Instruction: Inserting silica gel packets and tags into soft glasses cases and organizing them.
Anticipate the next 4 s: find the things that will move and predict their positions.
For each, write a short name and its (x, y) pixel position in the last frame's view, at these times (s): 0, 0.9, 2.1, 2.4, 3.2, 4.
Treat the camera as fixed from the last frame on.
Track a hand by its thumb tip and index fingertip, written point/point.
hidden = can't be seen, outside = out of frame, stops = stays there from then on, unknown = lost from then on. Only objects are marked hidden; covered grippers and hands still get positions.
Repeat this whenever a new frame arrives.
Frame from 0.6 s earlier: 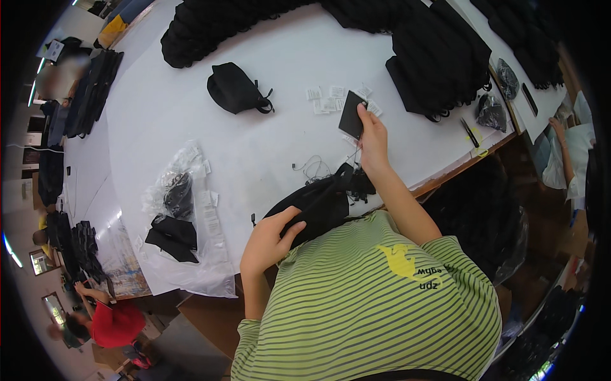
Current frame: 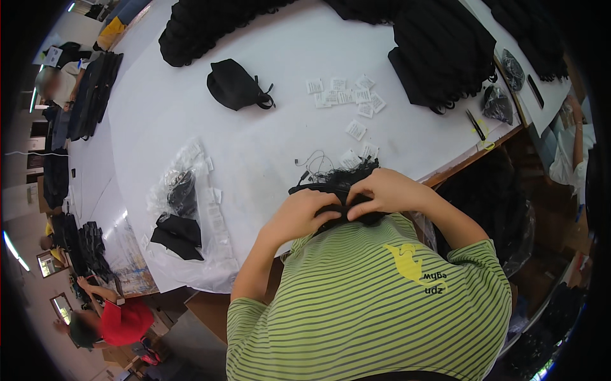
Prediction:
black soft glasses case: (336, 200) (334, 167) (361, 171) (323, 153) (313, 111) (312, 47)
white silica gel packet: (323, 100) (330, 137) (267, 116) stops
left hand: (335, 216)/(335, 210) (333, 145)/(335, 135) (332, 170)/(329, 157) (296, 144)/(306, 138) (289, 105)/(294, 95) (217, 145)/(204, 144)
right hand: (350, 216)/(359, 207) (358, 174)/(359, 166) (359, 115)/(360, 111) (336, 166)/(339, 164) (354, 138)/(350, 113) (441, 153)/(451, 144)

